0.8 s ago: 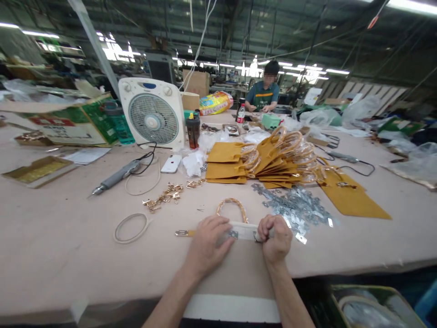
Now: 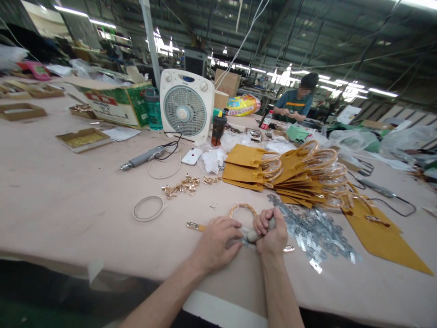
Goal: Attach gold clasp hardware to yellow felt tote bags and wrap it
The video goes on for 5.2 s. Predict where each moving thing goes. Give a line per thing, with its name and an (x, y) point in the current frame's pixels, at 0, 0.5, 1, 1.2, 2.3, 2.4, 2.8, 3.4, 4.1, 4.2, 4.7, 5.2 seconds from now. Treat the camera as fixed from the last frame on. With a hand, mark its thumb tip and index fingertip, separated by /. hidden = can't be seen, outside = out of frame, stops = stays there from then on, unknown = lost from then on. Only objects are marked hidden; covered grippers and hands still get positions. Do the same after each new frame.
gray wrapped cylindrical pressing tool: (262, 230) (260, 227) (253, 233) (252, 238) (254, 246) (255, 244) (252, 237) (256, 233) (259, 235) (257, 236) (251, 234) (251, 235)
left hand: (240, 245)/(245, 239) (243, 244)/(243, 239) (243, 242)/(243, 239) (244, 241)/(242, 239) (243, 241)/(249, 234) (243, 241)/(250, 236) (242, 241)/(248, 238) (238, 243)/(246, 230) (240, 241)/(247, 232) (241, 242)/(247, 232) (241, 241)/(247, 238) (240, 243)/(247, 236)
right hand: (278, 208)/(268, 219) (274, 205)/(265, 216) (264, 217)/(257, 229) (258, 233)/(251, 245) (266, 245)/(253, 255) (266, 241)/(253, 250) (264, 226)/(253, 240) (269, 215)/(260, 229) (268, 220)/(261, 235) (268, 222)/(261, 238) (257, 223)/(251, 240) (263, 217)/(259, 236)

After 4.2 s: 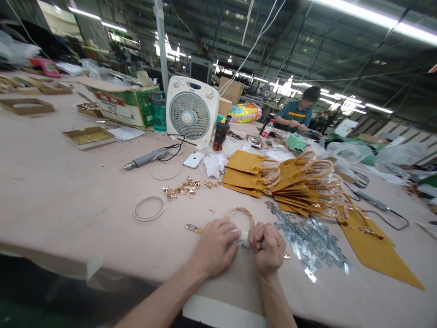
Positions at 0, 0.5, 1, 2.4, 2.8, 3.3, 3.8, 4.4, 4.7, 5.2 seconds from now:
gray wrapped cylindrical pressing tool: (255, 241) (249, 238) (249, 239) (248, 228) (245, 229) (254, 235) (241, 244) (240, 234) (254, 232) (259, 250)
left hand: (238, 246)/(245, 237) (239, 246)/(245, 242) (238, 247)/(245, 241) (243, 248)/(246, 236) (242, 247)/(245, 239) (248, 258)/(245, 239) (242, 249)/(242, 241) (245, 258)/(241, 242) (246, 258)/(242, 241) (237, 253)/(240, 228)
right hand: (266, 227)/(258, 242) (256, 228)/(249, 245) (261, 222)/(256, 241) (254, 202)/(250, 215) (249, 203)/(245, 218) (264, 218)/(258, 234) (236, 236)/(234, 251) (251, 216)/(249, 234) (256, 216)/(253, 236) (277, 231)/(272, 245)

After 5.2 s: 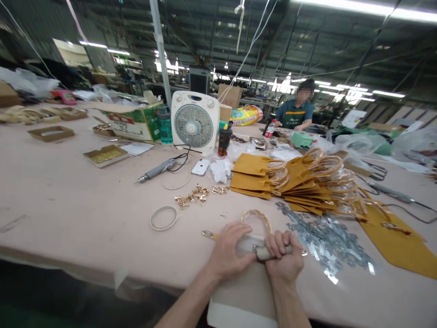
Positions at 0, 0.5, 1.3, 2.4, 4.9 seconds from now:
yellow bag panel with beige backing and handle: (250, 284) (258, 280) (270, 280) (267, 283) (280, 279)
gray wrapped cylindrical pressing tool: (273, 251) (276, 251) (247, 229) (246, 244) (362, 263)
left hand: (252, 256)/(253, 231) (236, 246)/(235, 229) (234, 245)/(240, 231) (231, 251)/(241, 236) (227, 242)/(232, 236)
right hand: (290, 232)/(286, 246) (292, 232)/(287, 245) (251, 206)/(246, 217) (257, 231)/(249, 247) (371, 251)/(359, 244)

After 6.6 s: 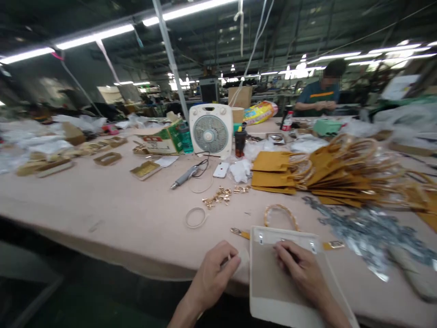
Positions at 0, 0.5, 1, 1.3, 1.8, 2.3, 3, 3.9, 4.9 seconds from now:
pale strip of tape patches: (228, 260) (266, 254) (268, 262) (270, 261) (269, 260) (265, 254) (269, 256) (270, 256) (266, 262)
small translucent tape patch: hidden hidden hidden hidden hidden (277, 282) (316, 239) (312, 240) (316, 244)
left hand: (238, 258)/(238, 268) (268, 259)/(270, 265) (267, 260)/(269, 268) (268, 259)/(271, 267) (267, 256)/(271, 265) (267, 249)/(267, 259) (272, 249)/(270, 260) (272, 249)/(274, 260) (266, 265)/(268, 234)
right hand: (278, 249)/(275, 257) (274, 258)/(268, 254) (273, 260)/(269, 262) (275, 258)/(274, 264) (277, 258)/(273, 263) (288, 277)/(282, 281) (316, 237)/(321, 245) (310, 239)/(309, 230) (270, 259)/(264, 258)

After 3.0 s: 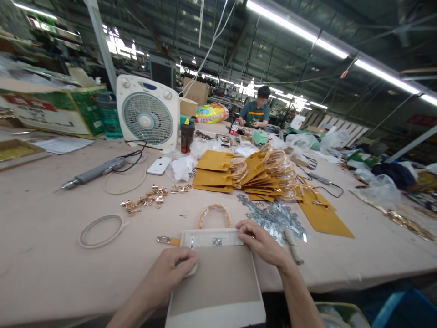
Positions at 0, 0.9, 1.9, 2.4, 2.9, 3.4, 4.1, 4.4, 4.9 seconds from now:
pale strip of tape patches: (192, 269) (192, 269) (187, 277) (185, 283) (188, 283) (184, 286) (179, 280) stops
small translucent tape patch: hidden hidden hidden hidden hidden hidden (207, 265) (218, 239) (216, 238)
left hand: (198, 258)/(195, 271) (197, 259)/(199, 270) (188, 280)/(197, 240) (188, 274)/(192, 281) (186, 276)/(189, 284) (183, 279)/(185, 287) (184, 270)/(181, 281) stops
right hand: (240, 235)/(243, 242) (235, 238)/(236, 228) (193, 272)/(186, 272) (191, 274)/(190, 280) (191, 276)/(188, 271) (189, 277)/(188, 284) (215, 263)/(213, 268) (221, 236)/(220, 242) (216, 235)/(217, 243)

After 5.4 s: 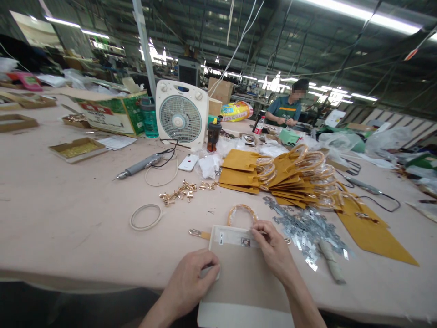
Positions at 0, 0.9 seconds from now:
small translucent tape patch: (251, 233) (245, 242)
right hand: (253, 230)/(251, 233) (248, 239)/(246, 240)

